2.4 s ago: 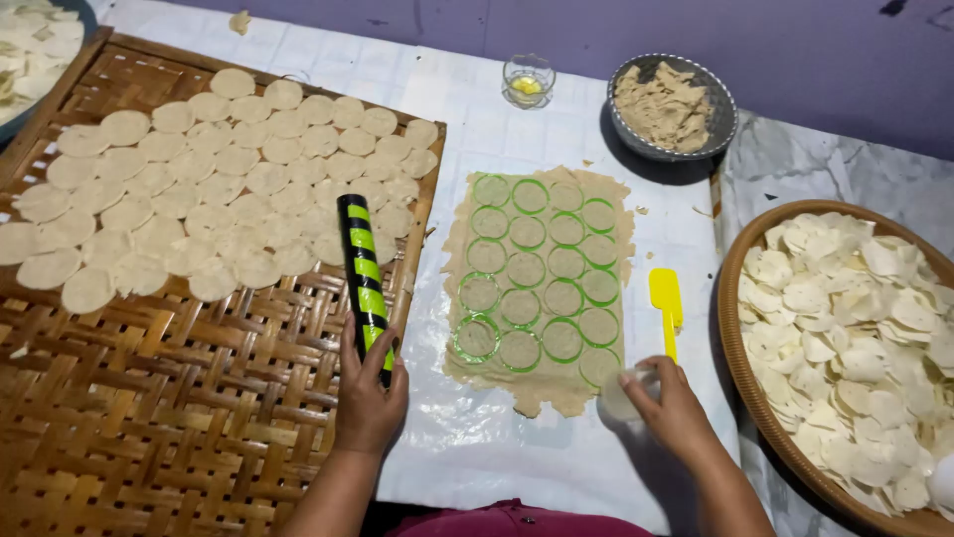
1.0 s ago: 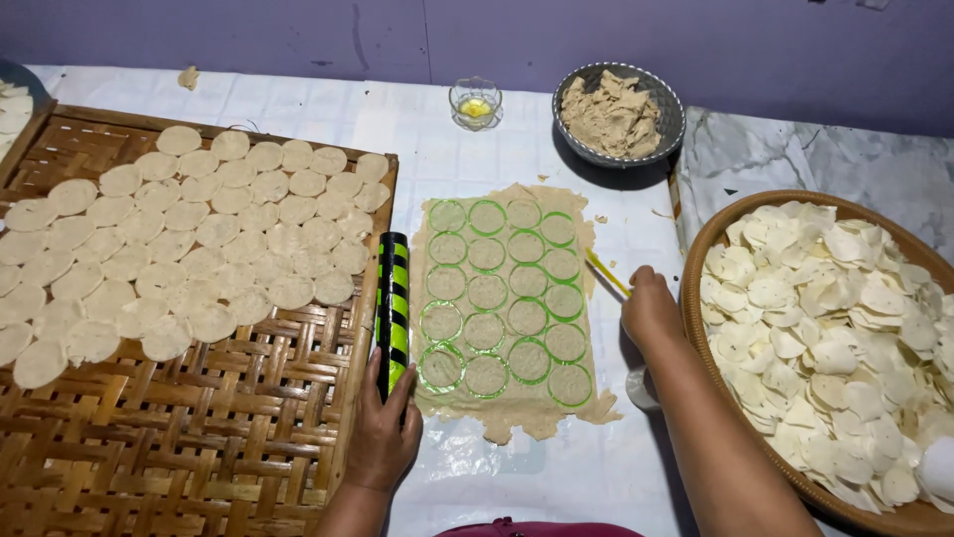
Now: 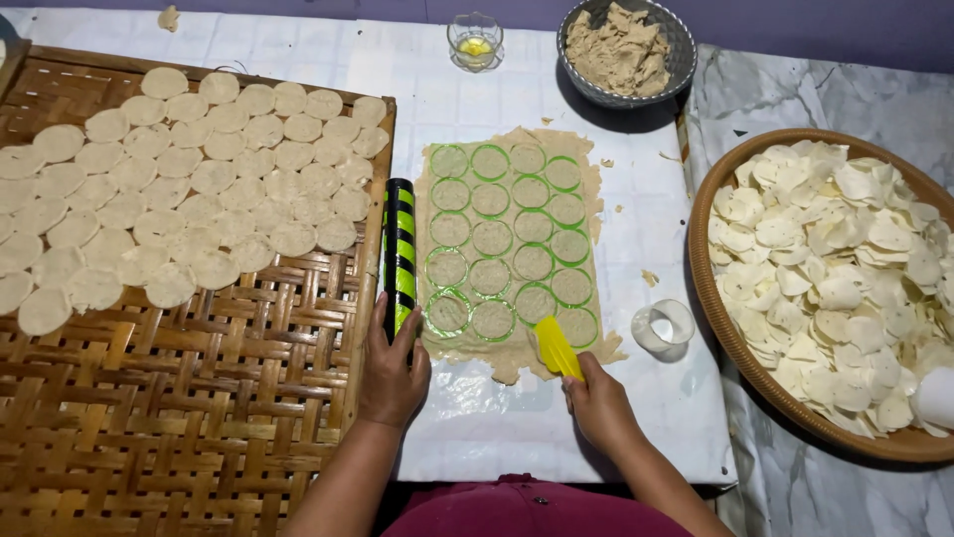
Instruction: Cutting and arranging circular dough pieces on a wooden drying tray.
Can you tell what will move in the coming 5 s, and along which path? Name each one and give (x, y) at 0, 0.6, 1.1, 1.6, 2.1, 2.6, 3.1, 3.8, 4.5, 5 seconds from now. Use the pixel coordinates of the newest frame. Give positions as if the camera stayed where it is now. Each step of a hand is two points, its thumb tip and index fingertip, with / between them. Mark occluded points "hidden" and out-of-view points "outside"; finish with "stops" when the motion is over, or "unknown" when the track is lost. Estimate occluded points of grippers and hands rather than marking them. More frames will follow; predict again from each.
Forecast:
yellow spatula: (559, 351) (561, 381) (622, 371) (576, 376) (485, 367) (470, 384) (606, 264) (618, 279) (606, 325) (610, 277)
clump of dough scraps: (514, 359) (514, 359) (514, 359) (514, 359) (457, 378) (437, 380) (576, 256) (615, 222) stops
small strip of scrap dough: (608, 348) (608, 348) (608, 348) (548, 367) stops
right hand: (571, 380)/(568, 375) (581, 413)/(591, 403) (632, 408)/(640, 404) (587, 410)/(593, 408) (496, 385)/(506, 369) (490, 395)/(488, 401) (618, 290)/(608, 287) (632, 317)/(649, 314) (630, 358)/(627, 321) (633, 307)/(631, 275)

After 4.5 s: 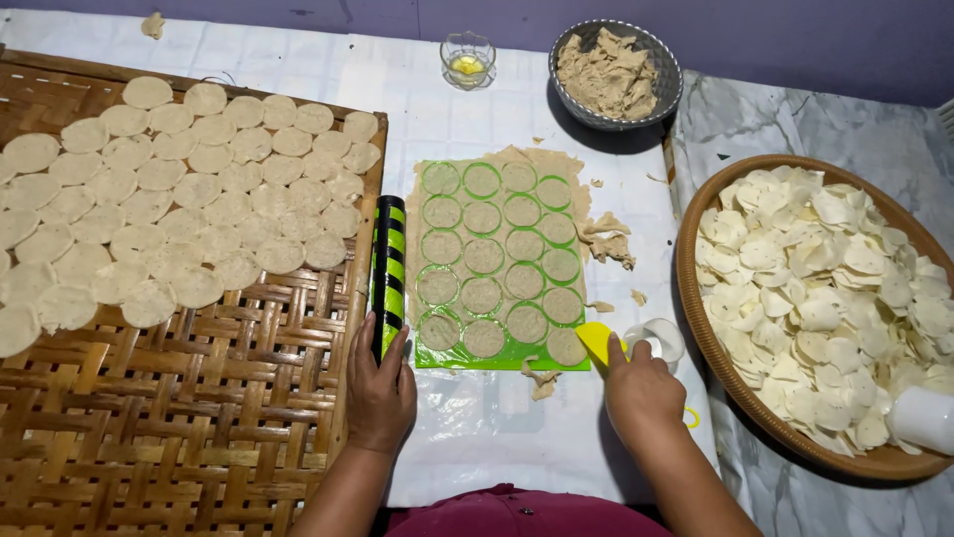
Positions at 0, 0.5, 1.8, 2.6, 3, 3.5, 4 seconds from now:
black and green striped rolling pin: (389, 277) (389, 279) (390, 151) (391, 159) stops
yellow spatula: (599, 343) (602, 295) (613, 276) (599, 239) (597, 213) (596, 192) (588, 177)
clump of dough scraps: (607, 240) (607, 240) (595, 237) (596, 217) (589, 203) stops
left hand: (402, 365)/(405, 327) (404, 364)/(405, 327) (403, 214)/(406, 185) (435, 347)/(432, 318) (407, 365)/(390, 335) (401, 369)/(397, 355) (403, 372)/(413, 369)
right hand: (621, 375)/(618, 338) (623, 324)/(621, 292) (640, 300)/(615, 282) (613, 256)/(603, 246) (615, 236)/(606, 213) (603, 193)/(614, 205) (603, 196)/(591, 178)

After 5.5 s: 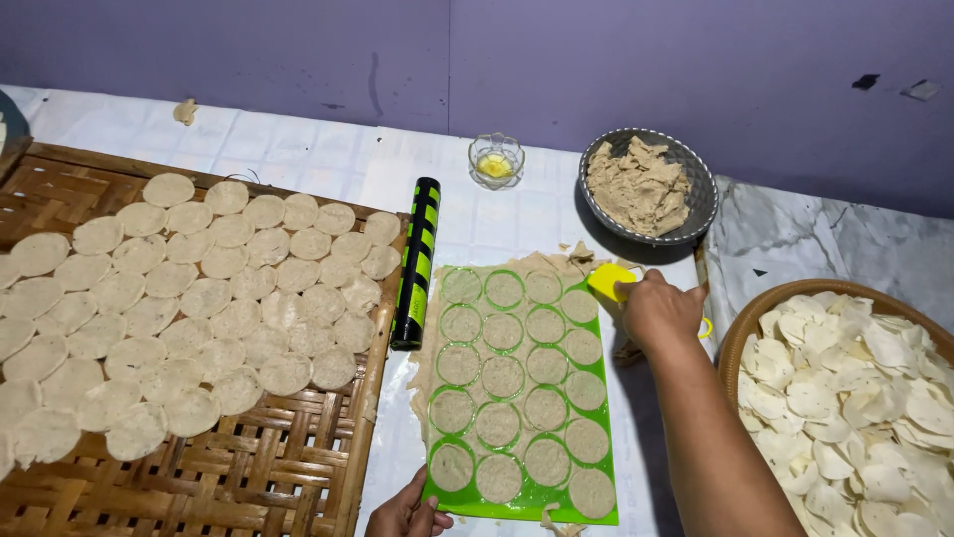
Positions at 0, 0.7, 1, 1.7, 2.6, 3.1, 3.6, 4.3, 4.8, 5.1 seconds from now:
yellow spatula: (613, 282) (545, 259) (582, 274) (624, 422) (642, 477) (526, 445) (475, 358) (451, 389) (439, 405) (491, 359)
left hand: (429, 505)/(431, 468) (430, 504)/(432, 467) (429, 503)/(432, 467) (436, 502)/(436, 463) (434, 509)/(436, 464) (443, 525)/(427, 479) (437, 523)/(419, 476) (436, 521)/(422, 490) (434, 514)/(421, 509) (433, 519)/(420, 513)
right hand: (628, 305)/(621, 295) (556, 278)/(548, 262) (599, 284)/(587, 266) (624, 472)/(631, 476) (629, 528)/(625, 528) (553, 489)/(545, 449) (504, 384)/(497, 354) (482, 403)/(462, 387) (480, 432)/(456, 403) (526, 401)/(507, 356)

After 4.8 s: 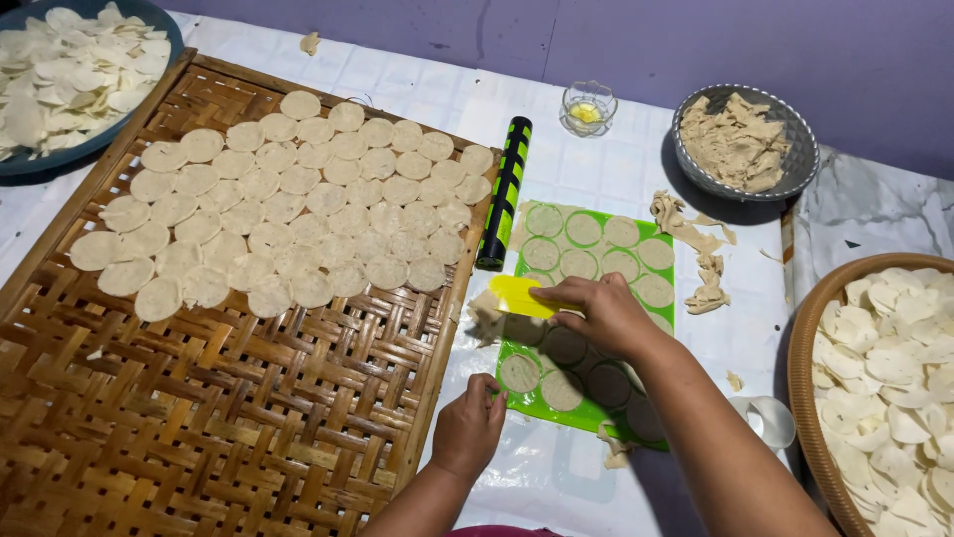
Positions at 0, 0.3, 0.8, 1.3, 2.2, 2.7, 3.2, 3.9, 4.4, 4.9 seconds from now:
yellow spatula: (520, 297) (572, 259) (727, 291) (731, 255) (654, 414) (624, 469) (677, 470) (676, 457) (683, 452) (689, 447)
small strip of scrap dough: (614, 449) (614, 449) (614, 449) (614, 449) (614, 449) (581, 451) (594, 453) stops
left hand: (500, 395)/(490, 388) (500, 398)/(489, 391) (499, 397)/(490, 389) (498, 396)/(490, 388) (495, 398)/(484, 389) (495, 398)/(484, 389) (494, 397)/(484, 389) (495, 396)/(484, 388) (627, 451)/(626, 419) (649, 419)/(645, 413)
right hand: (554, 323)/(535, 297) (599, 298)/(587, 259) (739, 312)/(750, 307) (728, 283)/(742, 265) (675, 470)/(667, 442) (659, 533)/(645, 482) (688, 521)/(698, 489) (690, 507)/(696, 472) (701, 498)/(704, 464) (709, 495)/(715, 463)

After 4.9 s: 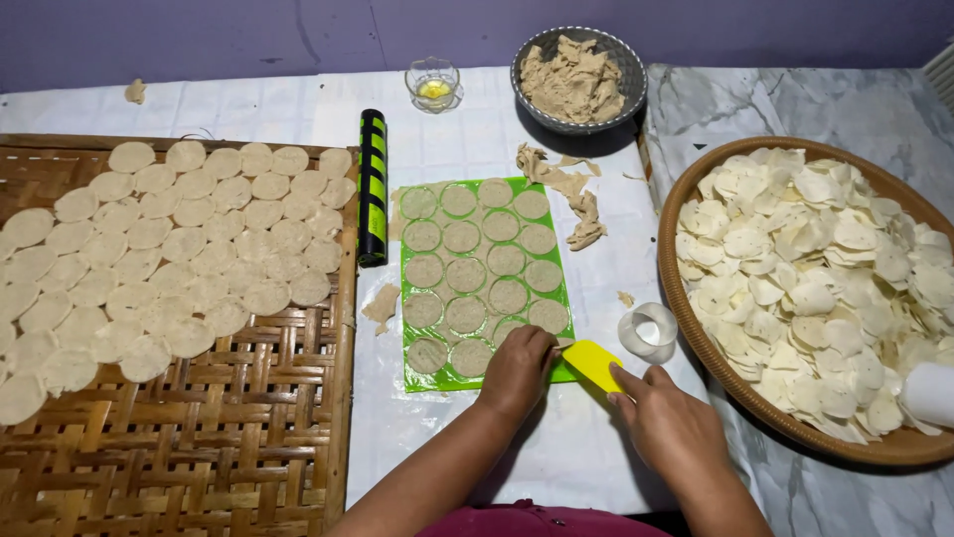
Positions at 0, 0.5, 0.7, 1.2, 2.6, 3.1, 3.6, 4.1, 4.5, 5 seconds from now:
yellow spatula: (593, 365) (587, 376) (578, 379) (573, 375) (578, 337) (550, 345) (484, 384) (478, 365) (507, 361) (532, 352)
round dough piece: (560, 346) (463, 317) (367, 319) (303, 329) (280, 329) stops
round dough piece: (549, 316) (549, 316) (549, 316) (549, 316) (550, 319) (516, 333) (450, 381) (242, 368) (244, 342) (225, 338)
left hand: (555, 353)/(551, 348) (456, 316)/(454, 312) (357, 320)/(358, 313) (282, 327)/(284, 325) (261, 339)/(245, 330) (456, 338)/(478, 345) (434, 380)/(440, 367) (257, 369)/(240, 344) (227, 349)/(200, 329) (230, 327)/(199, 306)
right hand: (617, 400)/(619, 372) (616, 408)/(611, 380) (607, 405)/(602, 380) (602, 404)/(595, 379) (590, 370)/(596, 345) (578, 388)/(568, 348) (519, 416)/(501, 381) (510, 399)/(501, 365) (540, 397)/(529, 363) (563, 390)/(557, 357)

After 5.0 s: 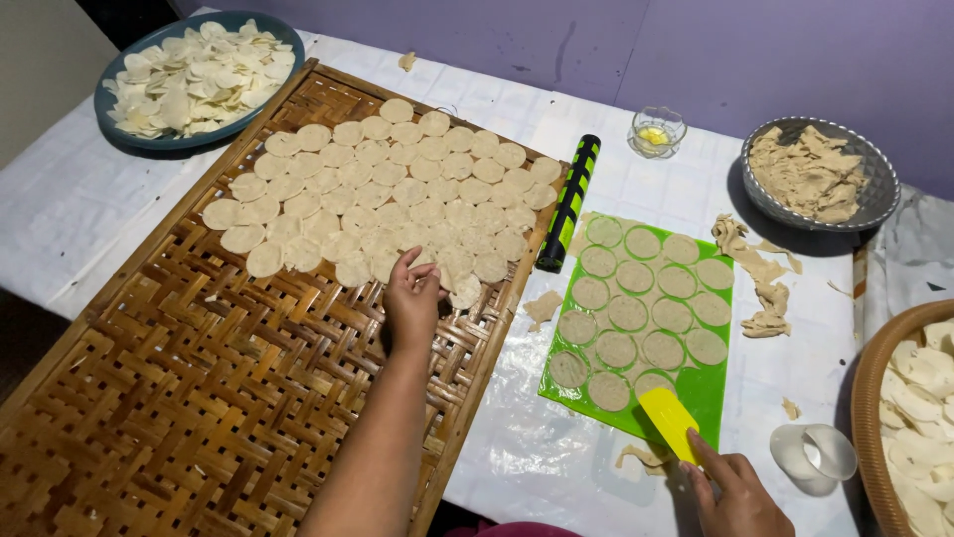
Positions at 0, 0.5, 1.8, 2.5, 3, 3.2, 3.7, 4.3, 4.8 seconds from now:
yellow spatula: (669, 421) (679, 427) (728, 370) (625, 398) (645, 397) (642, 406) (631, 413) stops
round dough piece: (707, 346) (707, 346) (705, 345) (585, 386) (604, 380) (599, 390) (590, 400) (545, 367) (424, 294)
left hand: (435, 276)/(418, 250) (403, 294)/(386, 270) (467, 319)/(449, 284) (559, 360)/(571, 367) (553, 390)/(558, 380) (566, 382)/(577, 384) (563, 373)/(583, 383) (537, 364)/(541, 359) (409, 293)/(410, 287)
right hand: (690, 474)/(695, 438) (697, 480)/(703, 443) (729, 401)/(741, 383) (654, 443)/(646, 404) (671, 447)/(664, 407) (669, 458)/(662, 416) (664, 463)/(655, 421) (655, 454)/(653, 412) (660, 453)/(655, 418)

